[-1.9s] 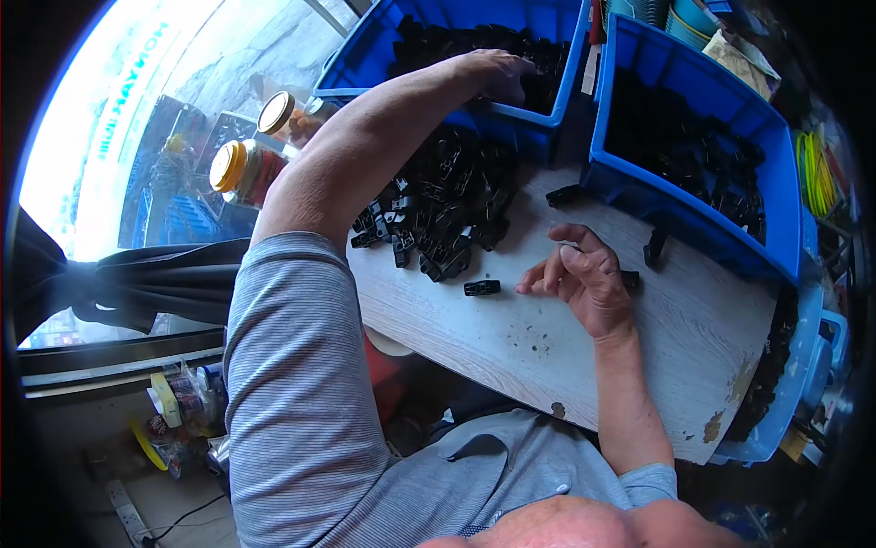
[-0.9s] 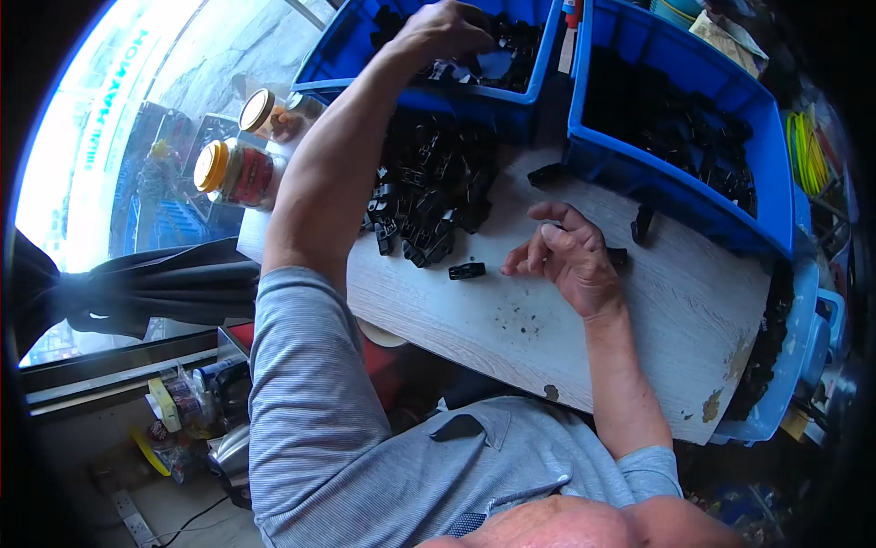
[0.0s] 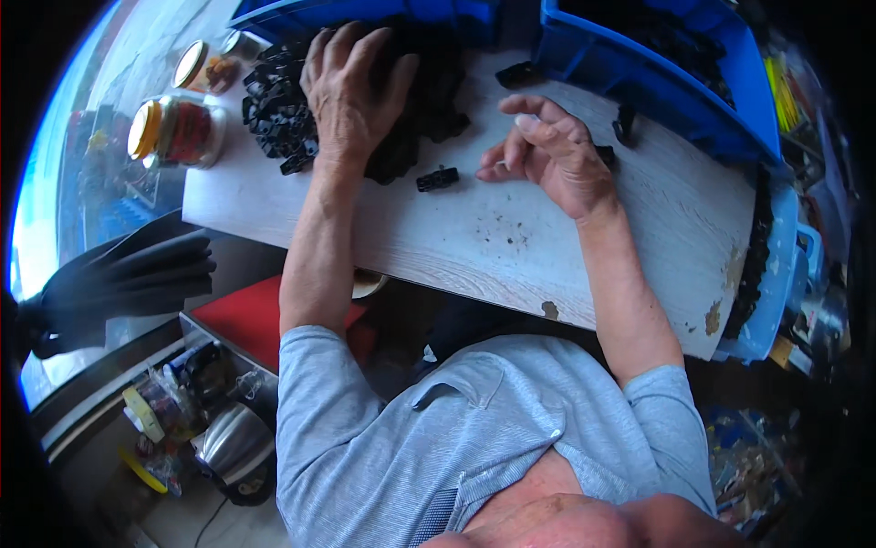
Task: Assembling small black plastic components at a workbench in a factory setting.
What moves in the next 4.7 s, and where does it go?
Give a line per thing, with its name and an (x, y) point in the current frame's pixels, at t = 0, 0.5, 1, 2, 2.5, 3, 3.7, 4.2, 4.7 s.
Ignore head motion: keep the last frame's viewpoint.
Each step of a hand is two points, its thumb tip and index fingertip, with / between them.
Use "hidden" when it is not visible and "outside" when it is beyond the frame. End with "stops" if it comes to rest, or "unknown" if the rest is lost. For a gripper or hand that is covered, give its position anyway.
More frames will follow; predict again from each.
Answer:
slotted black plastic clip part: (437, 179) (447, 174) (472, 171) (532, 184) (543, 197) (549, 205) (622, 183) hidden hidden
black plastic clip housing: (604, 158) (603, 153) (601, 148) (557, 185) (555, 191) (557, 205) (620, 181) hidden hidden
slotted black plastic clip part: (516, 75) (516, 75) (516, 75) (516, 75) (516, 75) (516, 75) (543, 128) (559, 164) (555, 155)
left hand: (410, 60)/(389, 29) (436, 184)/(446, 154) (461, 181)/(468, 156) (536, 179)/(542, 156) (525, 193)/(547, 173) (514, 205)/(549, 188) (508, 72)/(508, 59) (534, 178)/(549, 167) (537, 168)/(551, 146)
right hand: (526, 124)/(500, 105) (544, 133)/(540, 106) (595, 155)/(604, 126) (547, 199)/(549, 168) (547, 204)/(545, 174) (546, 209)/(540, 181) (620, 191)/(627, 176) (683, 150)/(682, 153) (606, 130)/(610, 130)

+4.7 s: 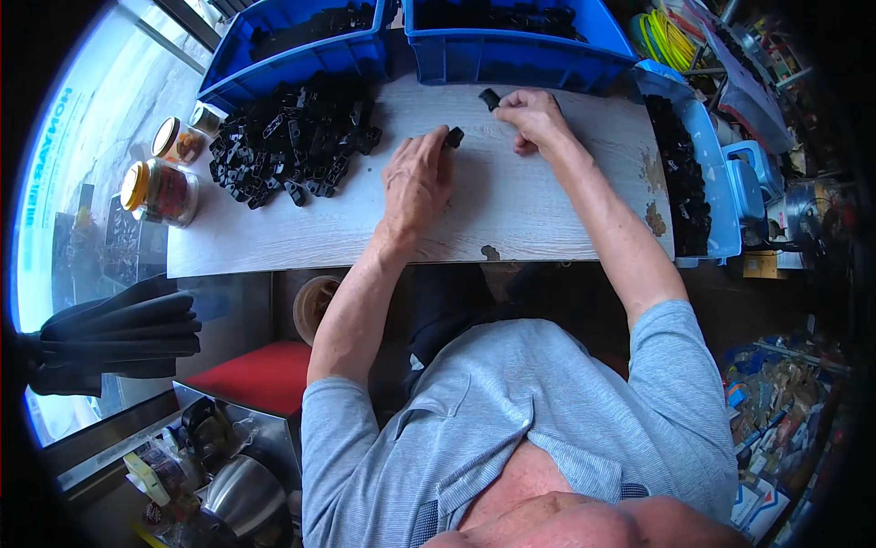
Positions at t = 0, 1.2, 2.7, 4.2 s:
large blue plastic bin: (513, 34) (513, 34) (513, 34) (522, 19)
slotted black plastic clip part: (453, 137) (498, 132) hidden hidden
black plastic clip housing: (490, 99) (505, 128) hidden hidden
left hand: (445, 154)/(448, 132) (480, 144)/(499, 124) (481, 55)/(485, 29) (506, 38)/(475, 32)
right hand: (493, 111)/(498, 110) (504, 140)/(497, 123) (629, 111)/(627, 115) (617, 62)/(617, 67)

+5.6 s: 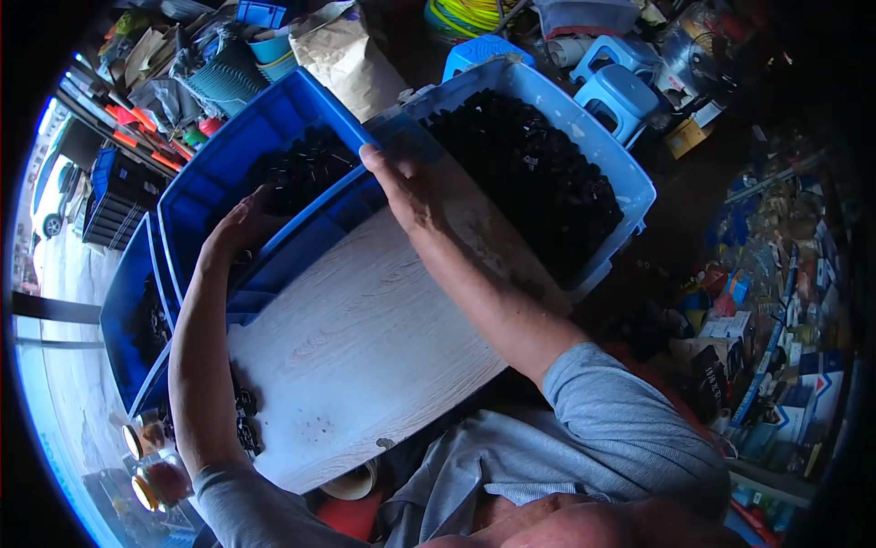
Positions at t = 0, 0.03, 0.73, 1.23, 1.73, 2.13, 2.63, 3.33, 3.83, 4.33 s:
large blue plastic bin: (268, 188) (271, 185) (273, 182) (266, 190) (265, 189) (262, 191) (260, 197) (261, 199) (261, 205) hidden
handful of black plastic housings: hidden hidden hidden hidden hidden hidden hidden (248, 176) (232, 244) (321, 274)
left hand: (294, 217)/(278, 182) (295, 216)/(281, 181) (290, 219)/(278, 183) (295, 213)/(287, 177) (308, 213)/(305, 179) (302, 215)/(302, 185) (299, 213)/(302, 183) (260, 174)/(254, 159) (239, 228)/(226, 213) (332, 274)/(317, 250)
right hand: (370, 146)/(370, 173) (371, 146)/(371, 174) (369, 147)/(378, 186) (363, 148)/(370, 168) (376, 143)/(372, 155) (377, 141)/(372, 155) (375, 143)/(380, 140) (378, 139)/(389, 128) (376, 145)/(404, 128) unknown

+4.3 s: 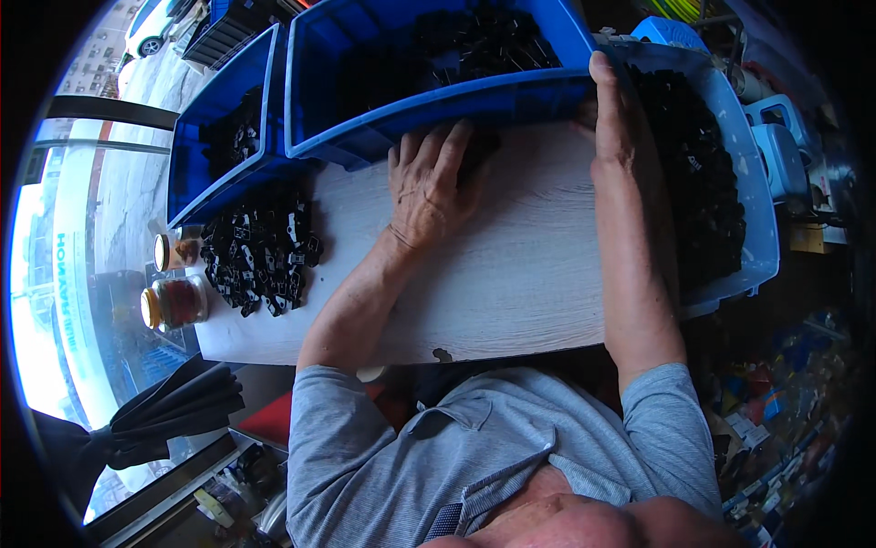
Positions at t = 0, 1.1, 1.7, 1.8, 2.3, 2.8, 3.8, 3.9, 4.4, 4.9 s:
handful of black plastic housings: (465, 153) (449, 166) (449, 166) (449, 166) (449, 166) (449, 166) (449, 166) (449, 166) hidden hidden
handful of black plastic housings: hidden hidden hidden hidden (498, 54) (466, 22) (394, 81) (396, 101) (444, 155) hidden
left hand: (475, 159)/(474, 127) (527, 89)/(514, 45) (531, 90)/(528, 48) (531, 93)/(527, 53) (525, 80)/(518, 37) (501, 44)/(484, 11) (432, 101)/(405, 40) (433, 113)/(405, 54) (455, 177)/(454, 129) (393, 52)/(372, 20)

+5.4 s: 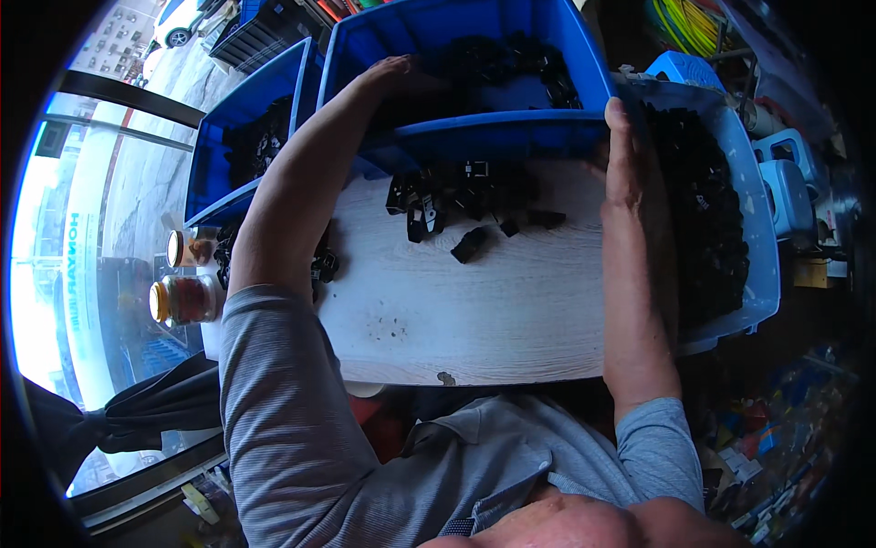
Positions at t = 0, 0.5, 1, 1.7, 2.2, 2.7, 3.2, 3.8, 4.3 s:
handful of black plastic housings: hidden hidden hidden (469, 91) (458, 64) (414, 90) (465, 202) hidden hidden
left hand: (446, 85)/(424, 61) (460, 117)/(474, 88) (495, 112)/(496, 97) (490, 111)/(497, 104) (473, 86)/(481, 68) (442, 102)/(445, 81) (482, 204)/(484, 172) (416, 88)/(396, 68) (421, 141)/(459, 115)
right hand: (613, 103)/(615, 97) (606, 98)/(611, 96) (616, 101)/(630, 103) (636, 118)/(629, 109) (613, 96)/(626, 100) (611, 99)/(625, 97) (615, 102)/(631, 100) (610, 103)/(616, 97) (611, 105)/(620, 100)

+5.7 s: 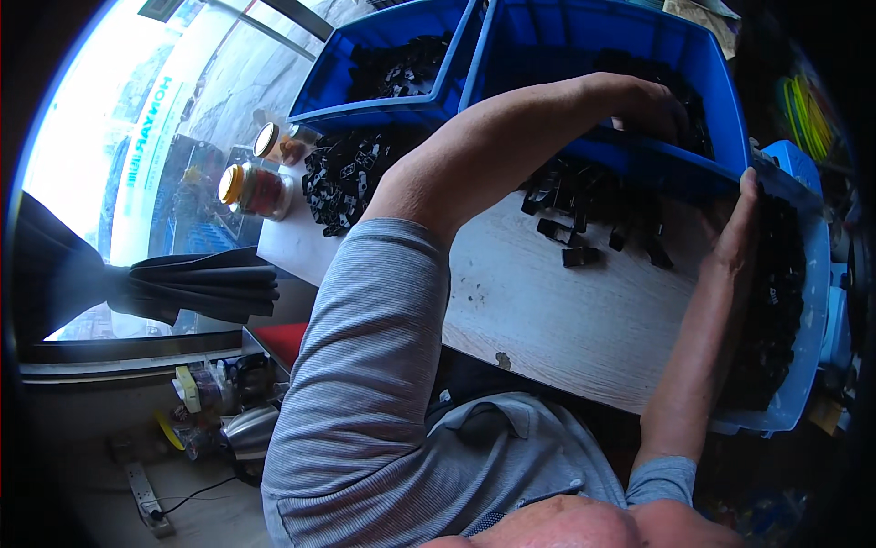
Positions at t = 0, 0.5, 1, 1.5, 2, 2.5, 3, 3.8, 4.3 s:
large blue plastic bin: (609, 90) (608, 91) (606, 91) (615, 101) (620, 91) (632, 93) (622, 83) (613, 90) (608, 88)
handful of black plastic housings: (664, 121) (682, 100) (662, 86) (611, 201) hidden hidden hidden hidden hidden
left hand: (681, 151)/(682, 127) (697, 119)/(699, 100) (679, 112)/(687, 67) (624, 217)/(650, 199) (637, 143)/(644, 114) (656, 98)/(640, 54) (654, 106)/(644, 67) (655, 146)/(666, 114) (651, 142)/(655, 128)

